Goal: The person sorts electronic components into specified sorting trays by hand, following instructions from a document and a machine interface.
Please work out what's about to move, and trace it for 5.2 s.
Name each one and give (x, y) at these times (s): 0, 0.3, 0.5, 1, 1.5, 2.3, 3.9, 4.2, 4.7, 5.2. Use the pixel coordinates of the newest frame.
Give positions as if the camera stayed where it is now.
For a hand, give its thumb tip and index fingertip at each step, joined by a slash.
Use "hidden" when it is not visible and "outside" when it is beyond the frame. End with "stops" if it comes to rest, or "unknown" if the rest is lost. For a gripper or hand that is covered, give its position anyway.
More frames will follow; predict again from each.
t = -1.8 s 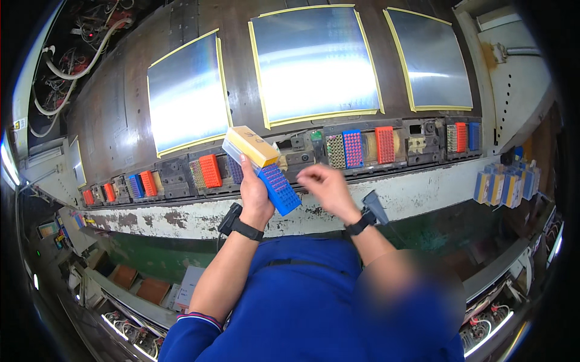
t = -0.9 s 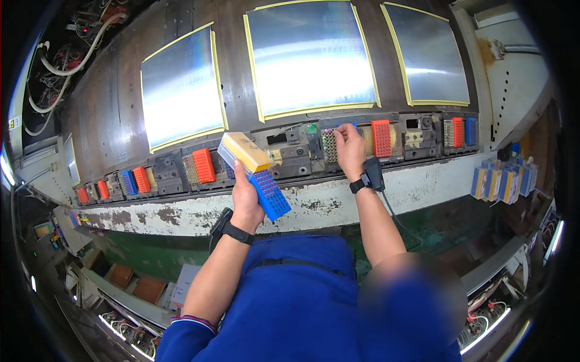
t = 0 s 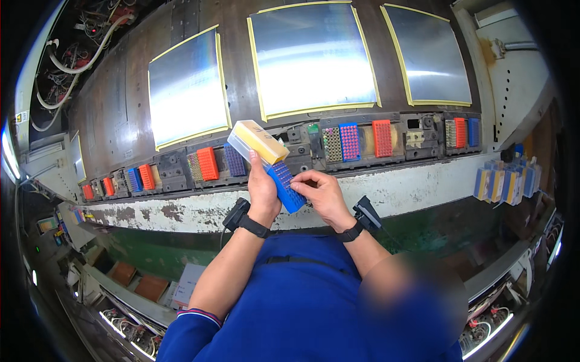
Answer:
blue drill bit tray: (285, 187) (285, 193) (278, 195) (272, 185) (278, 186) (270, 199) (401, 170) (408, 162) (416, 163) (423, 174)
yellow and clear plastic drill bit cases: (257, 143) (257, 152) (251, 153) (246, 144) (245, 145) (243, 159) (388, 124) (393, 117) (400, 115) (411, 127)
pink-collared drill bit: (290, 183) (322, 157) (335, 136) (331, 136) hidden hidden hidden hidden hidden hidden
pink-collared drill bit: hidden hidden hidden hidden (285, 183) (335, 136) hidden hidden hidden hidden
left hand: (248, 152)/(270, 148) (250, 159)/(272, 156) (243, 161)/(266, 158) (238, 149)/(263, 150) (238, 154)/(260, 148) (236, 166)/(259, 163) (387, 129)/(392, 133) (392, 120)/(396, 125) (400, 120)/(403, 125) (411, 131)/(414, 137)
right hand: (294, 185)/(291, 183) (330, 150)/(329, 151) (340, 134)/(342, 134) (335, 140)/(336, 138) (290, 185)/(288, 184) (337, 137)/(340, 136) (448, 124)/(449, 125) (443, 122)/(445, 122) (444, 129)/(444, 127) (437, 160)/(435, 159)

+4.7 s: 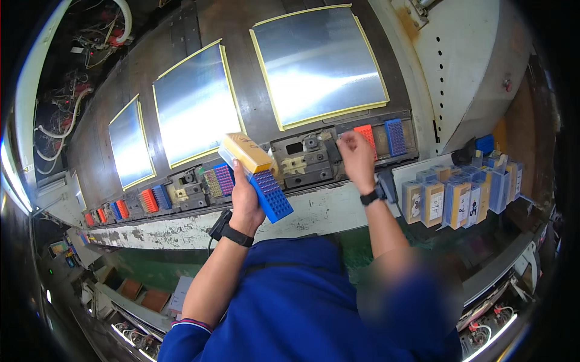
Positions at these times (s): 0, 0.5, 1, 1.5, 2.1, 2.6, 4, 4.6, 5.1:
blue drill bit tray: (271, 196) (281, 207) (269, 206) (269, 197) (273, 203) (274, 210) (270, 206) (271, 217) (267, 208)
yellow and clear plastic drill bit cases: (245, 153) (254, 163) (245, 164) (245, 155) (243, 162) (246, 170) (239, 166) (243, 176) (241, 167)
pink-collared drill bit: hidden (292, 196) (348, 133) (347, 136) hidden hidden hidden hidden hidden
pink-collared drill bit: hidden hidden hidden hidden hidden hidden hidden (315, 173) (351, 139)
left hand: (235, 161)/(259, 159) (245, 171)/(271, 169) (237, 171)/(260, 170) (236, 163)/(259, 161) (235, 170)/(259, 166) (239, 177)/(262, 174) (232, 175)/(256, 167) (236, 186)/(259, 180) (233, 175)/(256, 173)
right hand: (335, 145)/(338, 142) (296, 191)/(296, 190) (351, 133)/(354, 133) (349, 137)/(351, 136) (306, 180)/(305, 179) (322, 166)/(321, 166) (314, 173)/(314, 171) (325, 167)/(323, 168) (352, 141)/(355, 140)

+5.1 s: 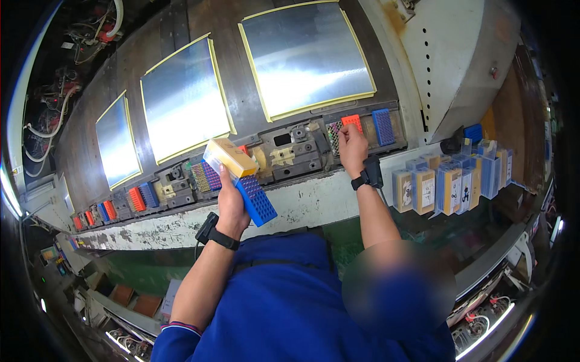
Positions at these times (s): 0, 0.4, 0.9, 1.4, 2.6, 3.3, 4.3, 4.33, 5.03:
blue drill bit tray: (256, 200) (257, 192) (265, 206) (259, 214) (240, 210) (171, 229) (156, 223) (155, 224) (129, 242)
yellow and clear plastic drill bit cases: (229, 158) (229, 151) (233, 163) (231, 173) (205, 171) (150, 204) (136, 196) (134, 198) (113, 225)
left hand: (221, 166)/(245, 164) (221, 159)/(245, 155) (224, 173)/(250, 167) (223, 181)/(250, 177) (197, 181)/(223, 171) (145, 210)/(162, 204) (131, 204)/(148, 198) (130, 206)/(146, 199) (110, 231)/(121, 224)
right hand: (340, 133)/(343, 131) (338, 135)/(341, 135) (274, 194)/(273, 194) (325, 150)/(324, 149) (250, 202)/(250, 198) (208, 182)/(210, 183) (176, 200)/(178, 198) (165, 211)/(167, 209) (123, 241)/(124, 240)

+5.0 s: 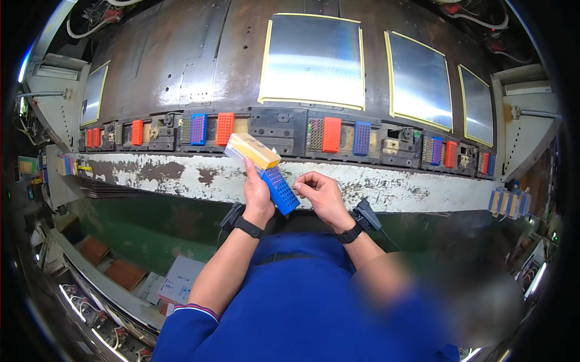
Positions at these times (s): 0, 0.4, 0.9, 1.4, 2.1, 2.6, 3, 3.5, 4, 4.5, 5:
blue drill bit tray: (281, 190) (272, 182) (255, 179) (246, 179) (224, 185) (137, 223) (114, 244) (84, 220) (63, 193) (63, 185) (61, 188)
yellow and clear plastic drill bit cases: (252, 152) (243, 138) (233, 132) (225, 134) (186, 146) (101, 214) (89, 245) (67, 207) (51, 176) (51, 168) (46, 180)
pink-collared drill bit: hidden (271, 176) (320, 134) (316, 134) hidden hidden hidden hidden hidden hidden hidden
left hand: (245, 160)/(266, 156) (241, 149)/(257, 146) (228, 144)/(250, 148) (217, 146)/(238, 150) (190, 159)/(216, 154) (117, 216)/(128, 203) (102, 249)/(108, 235) (76, 218)/(83, 210) (57, 187)/(63, 182) (58, 179)/(65, 175) (55, 184)/(60, 178)
right hand: (296, 184)/(295, 183) (273, 179)/(272, 177) (321, 136)/(323, 136) (319, 137)/(320, 136) (234, 171)/(236, 170) (132, 217)/(133, 215) (94, 204)/(96, 203) (91, 144)/(92, 142) (94, 137)/(95, 136) (93, 138)/(94, 138) (59, 194)/(66, 185)

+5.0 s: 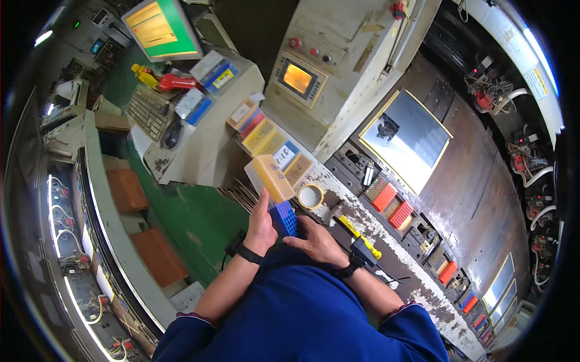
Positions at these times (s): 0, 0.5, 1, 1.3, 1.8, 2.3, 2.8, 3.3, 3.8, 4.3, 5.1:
blue drill bit tray: (285, 220) (248, 254) (230, 249) (236, 225) hidden hidden hidden hidden hidden hidden hidden
yellow and clear plastic drill bit cases: (270, 179) (219, 236) (195, 244) (200, 229) (233, 129) (243, 122) stops
left hand: (261, 189)/(278, 186) (238, 250)/(245, 234) (199, 222)/(216, 219) (207, 212)/(228, 211) (230, 137)/(234, 136) (245, 129)/(247, 130) (195, 210)/(190, 217) (163, 200)/(164, 195) (141, 137)/(141, 134) (140, 108)/(137, 96) (144, 108)/(142, 98)
right hand: (286, 240)/(296, 219) (243, 265)/(253, 243) (220, 261)/(232, 229) (224, 247)/(244, 212) (302, 208)/(308, 205) (287, 236)/(296, 234) (236, 244)/(239, 248) (202, 197)/(207, 199) (187, 136)/(192, 126) (190, 136)/(198, 128) (186, 135)/(192, 127)

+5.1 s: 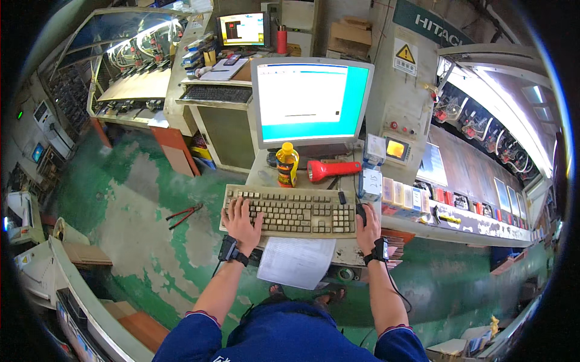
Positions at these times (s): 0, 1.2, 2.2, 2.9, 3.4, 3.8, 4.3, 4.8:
left hand: (261, 214)/(247, 201) (262, 225)/(253, 209) unknown

